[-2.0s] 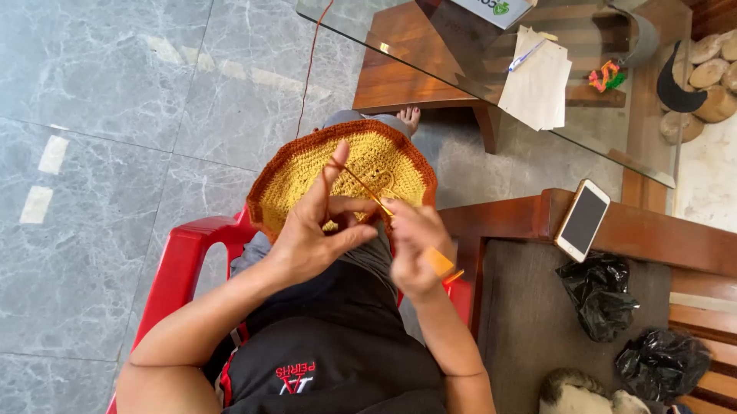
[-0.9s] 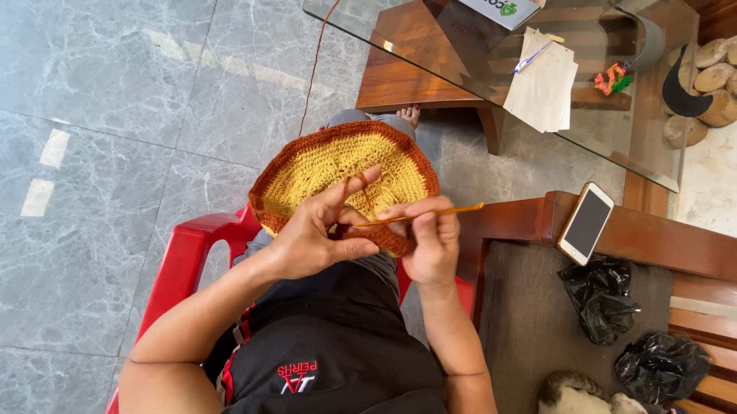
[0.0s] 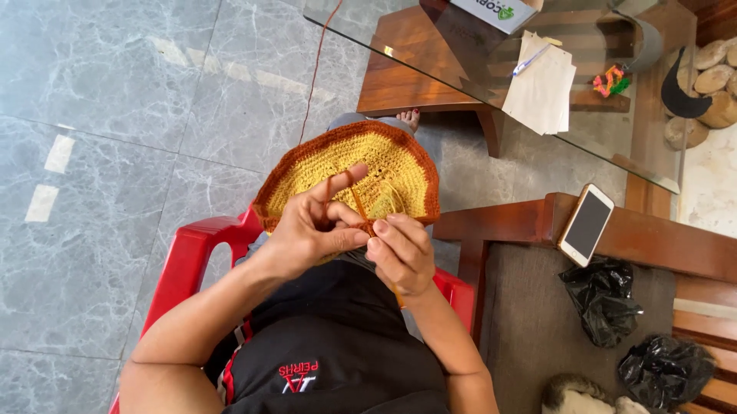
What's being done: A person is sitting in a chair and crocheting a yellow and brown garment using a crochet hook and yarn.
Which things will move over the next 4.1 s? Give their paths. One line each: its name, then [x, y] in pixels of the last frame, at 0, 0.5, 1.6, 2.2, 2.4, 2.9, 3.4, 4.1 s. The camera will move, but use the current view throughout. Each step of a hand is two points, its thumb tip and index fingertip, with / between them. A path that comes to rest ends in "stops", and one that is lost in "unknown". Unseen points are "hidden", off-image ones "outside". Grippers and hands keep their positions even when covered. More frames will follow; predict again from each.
gold crochet hook: [381, 253] [413, 244] [429, 253] [394, 246] [415, 245] [440, 256] [417, 229] [441, 219]
brown yarn strand: [349, 181] [361, 194] [348, 177] [349, 183] [360, 190] [358, 198] [360, 198] [355, 174]
left hand: [367, 242]/[366, 171] [371, 253]/[380, 187] [364, 247]/[365, 163] [379, 248]/[366, 167] [365, 246]/[377, 178] [364, 252]/[382, 195] [376, 254]/[382, 188] [342, 242]/[372, 212]
right hand: [369, 251]/[367, 246] [407, 239]/[396, 234] [423, 250]/[409, 239] [386, 250]/[385, 246] [412, 245]/[407, 240] [436, 256]/[428, 247] [420, 227]/[412, 226] [445, 215]/[440, 218]

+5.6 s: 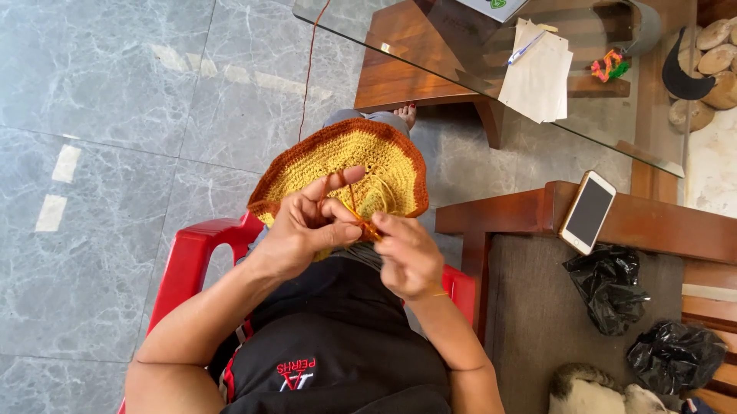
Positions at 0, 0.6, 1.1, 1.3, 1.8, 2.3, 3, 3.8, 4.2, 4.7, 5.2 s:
yellow and brown crochet piece: [343, 173] [350, 181] [348, 176] [348, 177] [347, 179] [345, 173] [344, 184] [344, 183] [339, 184] [353, 196] [362, 199]
gold crochet hook: [386, 244] [429, 242] [384, 242] [398, 240] [429, 246] [387, 254] [443, 249] [436, 240] [424, 226] [421, 213] [431, 214]
brown yarn strand: [343, 181] [340, 178] [333, 174] [336, 170] [331, 176] [346, 188] [343, 204] [350, 204] [348, 213] [350, 210] [332, 193]
left hand: [360, 237]/[358, 171] [368, 233]/[357, 160] [371, 240]/[340, 159] [366, 243]/[341, 154] [354, 233]/[347, 163] [375, 242]/[358, 174] [344, 248]/[368, 205] [350, 250]/[372, 203] [381, 253]/[376, 209] [347, 211]/[351, 197] [315, 187]/[311, 193]
right hand: [385, 251]/[374, 248] [412, 234]/[403, 227] [380, 239]/[375, 239] [387, 239]/[389, 235] [417, 241]/[415, 242] [376, 243]/[377, 244] [444, 251]/[437, 248] [433, 240]/[429, 238] [431, 226]/[428, 223] [420, 212]/[419, 211] [434, 211]/[432, 212]

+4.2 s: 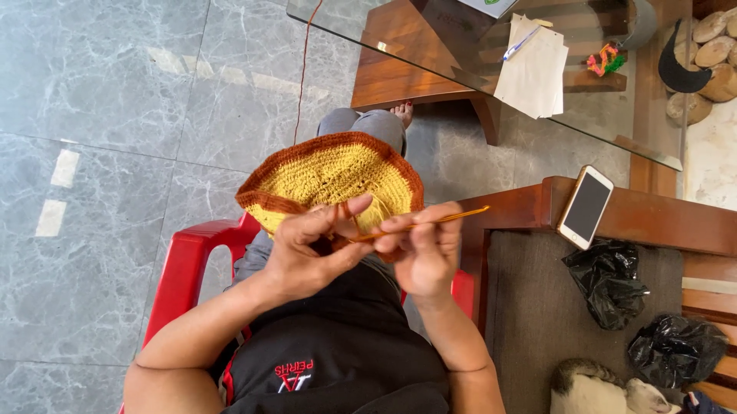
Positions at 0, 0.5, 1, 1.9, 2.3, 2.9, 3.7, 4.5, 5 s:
yellow and brown crochet piece: [334, 184] [348, 195] [357, 198] [347, 195] [348, 194] [345, 197] [345, 196] [348, 193] [359, 208]
gold crochet hook: [420, 224] [417, 211] [426, 212] [430, 235] [412, 236] [428, 219] [433, 254] stops
brown yarn strand: [343, 213] [345, 209] [327, 193] [318, 162] [337, 165] [338, 174] [340, 176] [353, 203] [285, 152]
left hand: [377, 252]/[371, 208] [343, 211]/[346, 196] [310, 187]/[306, 193] [371, 253]/[311, 144] [371, 247]/[342, 141] [359, 240]/[347, 160] [353, 230]/[340, 163] [348, 211]/[351, 201] [331, 223]/[290, 123]
right hand: [427, 225]/[424, 222] [416, 210]/[415, 209] [430, 209]/[428, 210] [416, 231]/[418, 229] [396, 228]/[387, 222] [436, 216]/[437, 216] [427, 256]/[433, 255] [415, 252]/[406, 248] [424, 259]/[434, 252]

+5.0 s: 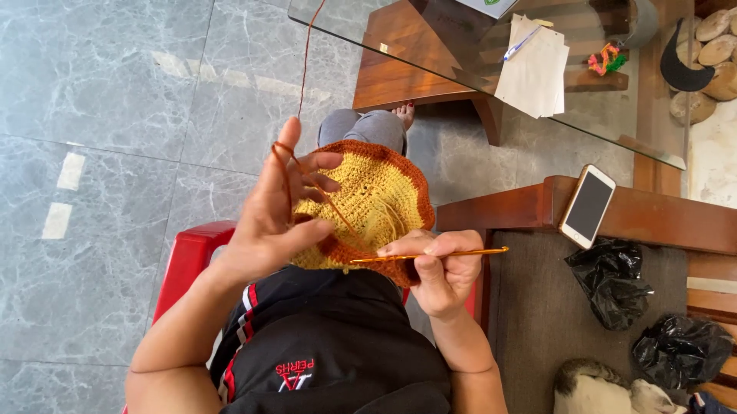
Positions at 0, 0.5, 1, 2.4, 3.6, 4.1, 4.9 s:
yellow and brown crochet piece: [359, 207] [351, 209] [344, 203] [337, 206] [335, 212] [335, 216] [335, 207]
gold crochet hook: [428, 255] [434, 259] [386, 252] [381, 238] [420, 240] [428, 222] [405, 279]
brown yarn strand: [286, 152] [301, 172] [324, 170] [325, 185] [337, 187] [344, 196] [334, 206]
left hand: [331, 222]/[290, 123] [362, 275]/[294, 144] [359, 256]/[326, 159] [367, 239]/[326, 161] [365, 249]/[359, 171] [361, 247]/[369, 188] [356, 237]/[355, 189]
right hand: [424, 257]/[434, 251] [426, 259]/[440, 258] [392, 252]/[379, 262] [377, 244]/[378, 237] [403, 230]/[406, 233] [436, 221]/[434, 219] [384, 265]/[381, 266]

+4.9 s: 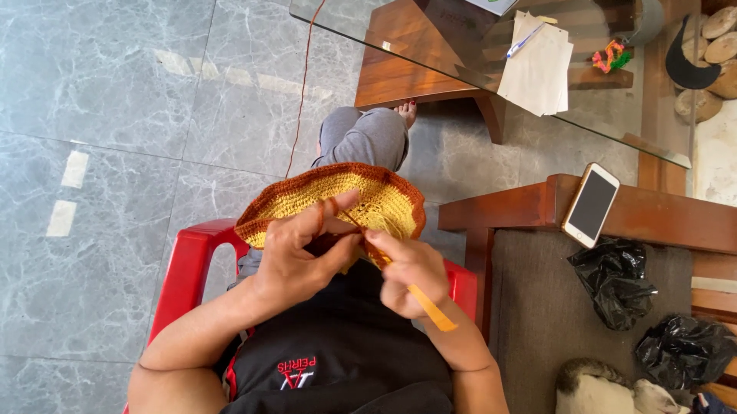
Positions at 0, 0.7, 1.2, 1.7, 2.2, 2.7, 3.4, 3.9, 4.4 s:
yellow and brown crochet piece: [336, 207] [344, 216] [357, 222] [341, 207] [342, 210] [343, 213] [337, 220] [333, 211] [330, 225]
gold crochet hook: [405, 279] [436, 254] [440, 231] [398, 265] [424, 264] [411, 245] [424, 255] [397, 233] [414, 221]
brown yarn strand: [335, 206] [333, 207] [314, 210] [315, 172] [324, 165] [334, 179] [338, 175] [332, 179] [351, 193]
left hand: [357, 237]/[356, 189] [354, 247]/[362, 204] [314, 229]/[299, 254] [373, 248]/[311, 152] [362, 248]/[330, 155] [370, 249]/[343, 164] [341, 237]/[350, 164] [377, 240]/[351, 159] [361, 262]/[370, 185]
right hand: [385, 266]/[382, 267] [440, 253]/[440, 255] [443, 230]/[446, 227] [386, 263]/[387, 260] [415, 263]/[416, 260] [405, 239]/[409, 240] [419, 255]/[418, 259] [396, 232]/[398, 230] [421, 219]/[423, 221]

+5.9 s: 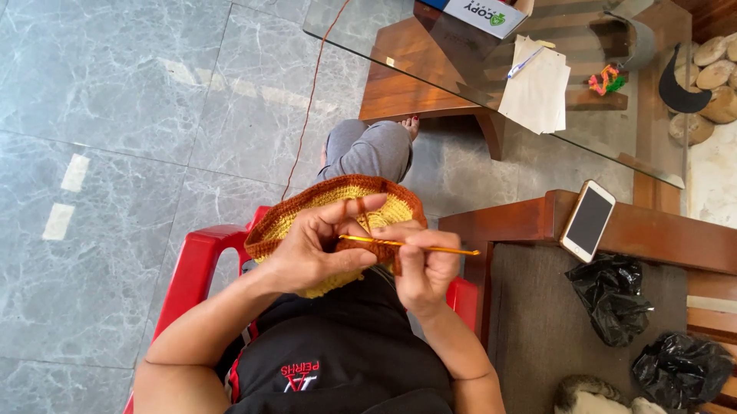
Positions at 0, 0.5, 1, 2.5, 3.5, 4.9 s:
yellow and brown crochet piece: [340, 228] [342, 219] [341, 225] [355, 234] [347, 229] [366, 245]
gold crochet hook: [410, 245] [387, 263] [435, 267] [427, 260] [396, 260] [394, 216]
brown yarn strand: [359, 207] [343, 190] [344, 203] [319, 171] [348, 184] [329, 137]
left hand: [375, 260]/[383, 198] [378, 253]/[361, 176] [359, 250]/[369, 198] [347, 214]/[329, 156] [370, 267]/[363, 163] [353, 224]/[358, 215]
right hand: [408, 245]/[412, 242] [374, 256]/[376, 262] [432, 267]/[414, 263] [435, 259]/[438, 257] [391, 272]/[396, 268] [394, 250]/[392, 238]

